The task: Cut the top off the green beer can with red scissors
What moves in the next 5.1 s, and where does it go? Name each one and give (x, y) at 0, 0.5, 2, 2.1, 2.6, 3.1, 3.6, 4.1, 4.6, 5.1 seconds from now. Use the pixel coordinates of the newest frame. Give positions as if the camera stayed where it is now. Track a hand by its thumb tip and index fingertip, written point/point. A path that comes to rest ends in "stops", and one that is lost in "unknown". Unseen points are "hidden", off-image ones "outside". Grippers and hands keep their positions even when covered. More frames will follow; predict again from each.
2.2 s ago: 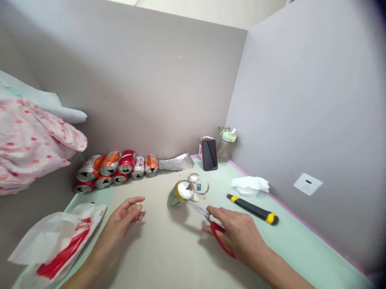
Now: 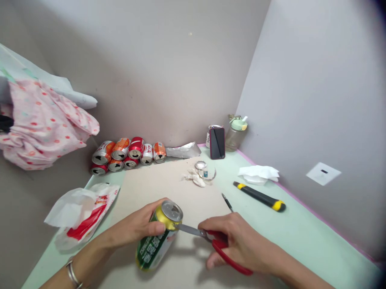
green beer can: (158, 234) (157, 235) (161, 214) (162, 214) (160, 216) (164, 216) (165, 224) (164, 238) (162, 236) (162, 229)
red-handled scissors: (210, 237) (209, 239) (210, 226) (211, 226) (214, 229) (214, 230) (216, 237) (216, 245) (214, 237) (212, 231)
left hand: (171, 226)/(180, 219) (173, 231)/(177, 219) (175, 215)/(170, 192) (174, 211)/(167, 190) (173, 206)/(167, 190) (176, 214)/(170, 191) (180, 230)/(179, 204) (180, 241)/(184, 217) (179, 237)/(182, 215) (181, 226)/(180, 207)
right hand: (200, 266)/(219, 247) (198, 265)/(216, 253) (200, 246)/(214, 235) (200, 243)/(215, 234) (204, 254)/(220, 240) (202, 253)/(220, 241) (205, 265)/(224, 250) (212, 282)/(207, 254) (210, 273)/(209, 250) (203, 259)/(215, 244)

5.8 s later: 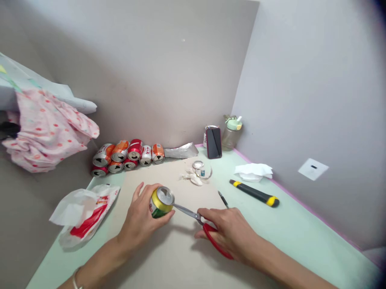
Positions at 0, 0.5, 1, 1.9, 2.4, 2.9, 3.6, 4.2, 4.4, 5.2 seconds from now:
green beer can: (161, 203) (153, 217) (151, 238) (153, 227) (152, 233) (158, 214) (154, 211) (155, 221) (155, 223) (159, 210)
red-handled scissors: (204, 222) (203, 224) (204, 236) (205, 229) (205, 237) (204, 224) (208, 215) (207, 224) (208, 227) (205, 221)
left hand: (170, 207)/(164, 190) (164, 225)/(168, 196) (156, 239)/(172, 221) (165, 221)/(170, 208) (160, 232)/(173, 211) (168, 217)/(169, 201) (167, 202)/(165, 191) (166, 216)/(170, 203) (167, 222)/(171, 207) (172, 212)/(166, 195)
right hand: (194, 232)/(207, 230) (193, 244)/(209, 234) (197, 273)/(217, 244) (195, 255)/(209, 241) (196, 269)/(207, 251) (193, 243)/(200, 227) (198, 230)/(203, 214) (197, 244)/(213, 233) (197, 250)/(217, 236) (197, 236)/(211, 232)

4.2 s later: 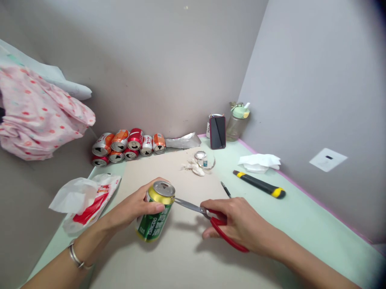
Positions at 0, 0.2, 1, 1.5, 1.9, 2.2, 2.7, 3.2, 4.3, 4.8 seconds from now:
green beer can: (155, 211) (154, 214) (159, 201) (155, 204) (158, 208) (159, 210) (160, 213) (162, 193) (161, 203) (159, 204)
red-handled scissors: (209, 215) (210, 218) (208, 212) (212, 204) (209, 214) (210, 216) (211, 220) (209, 213) (209, 214) (210, 216)
left hand: (166, 206)/(171, 194) (167, 213)/(172, 197) (173, 203)/(167, 185) (172, 196)/(167, 185) (170, 208)/(171, 190) (172, 215)/(173, 194) (173, 224)/(175, 197) (174, 204)/(168, 185) (171, 203)/(171, 184) (171, 205)/(170, 184)
right hand: (198, 234)/(215, 224) (199, 240)/(220, 227) (199, 226)/(213, 223) (201, 218)/(209, 208) (199, 239)/(208, 221) (199, 242)/(212, 226) (203, 252)/(214, 231) (200, 225)/(216, 226) (199, 234)/(204, 215) (199, 240)/(210, 222)

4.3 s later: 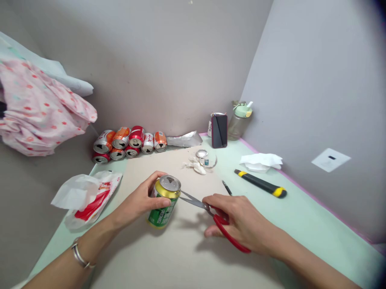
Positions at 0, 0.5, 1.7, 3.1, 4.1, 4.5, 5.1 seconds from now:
green beer can: (164, 201) (162, 202) (159, 204) (159, 201) (162, 202) (164, 203) (164, 189)
left hand: (174, 201)/(174, 182) (173, 202)/(172, 181) (176, 203)/(173, 189) (175, 198)/(172, 185) (180, 203)/(174, 184) (179, 209)/(175, 189) (176, 197)/(168, 179)
right hand: (201, 232)/(206, 213) (202, 238)/(212, 220) (197, 235)/(206, 218) (200, 236)/(210, 218) (200, 240)/(212, 222) (199, 241)/(216, 228) (196, 230)/(209, 223)

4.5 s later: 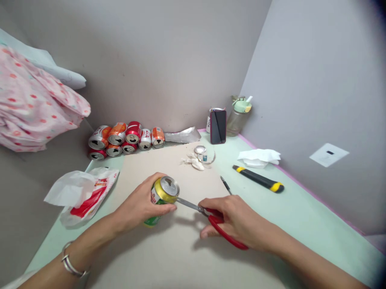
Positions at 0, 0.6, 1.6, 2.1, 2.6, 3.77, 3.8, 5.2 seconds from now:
green beer can: (161, 199) (161, 185) (161, 191) (157, 205) (161, 186) (157, 208) (157, 208) (158, 212)
left hand: (177, 205)/(172, 185) (173, 193)/(165, 175) (174, 191)/(169, 174) (175, 200)/(172, 186) (172, 195)/(165, 179) (176, 204)/(172, 190) (176, 203)/(171, 188) (175, 210)/(173, 195)
right hand: (196, 236)/(214, 223) (193, 225)/(207, 218) (193, 223)/(205, 214) (194, 233)/(202, 215) (193, 224)/(208, 221) (194, 236)/(207, 224) (194, 233)/(205, 219) (193, 240)/(208, 231)

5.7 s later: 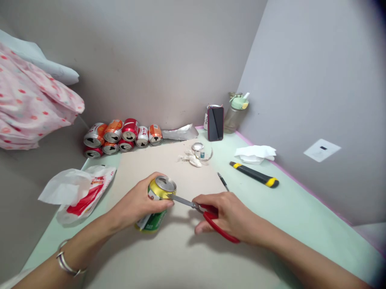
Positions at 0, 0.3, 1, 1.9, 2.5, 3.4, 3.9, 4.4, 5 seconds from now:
green beer can: (156, 203) (158, 201) (168, 168) (177, 168) (193, 142) (162, 189) (151, 203) (159, 190) (153, 196)
red-handled scissors: (203, 210) (203, 212) (208, 188) (211, 184) (221, 170) (205, 198) (204, 205) (204, 198) (203, 204)
left hand: (174, 201)/(170, 186) (175, 202)/(171, 186) (134, 153)/(146, 160) (146, 163)/(150, 162) (145, 166)/(149, 164) (144, 161)/(151, 166) (141, 194)/(167, 188) (149, 171)/(166, 173) (147, 186)/(168, 177)
right hand: (190, 232)/(199, 217) (188, 230)/(203, 222) (196, 199)/(201, 190) (201, 191)/(203, 184) (218, 166)/(208, 175) (196, 213)/(197, 197) (195, 225)/(195, 207) (194, 211)/(197, 198) (192, 215)/(194, 202)

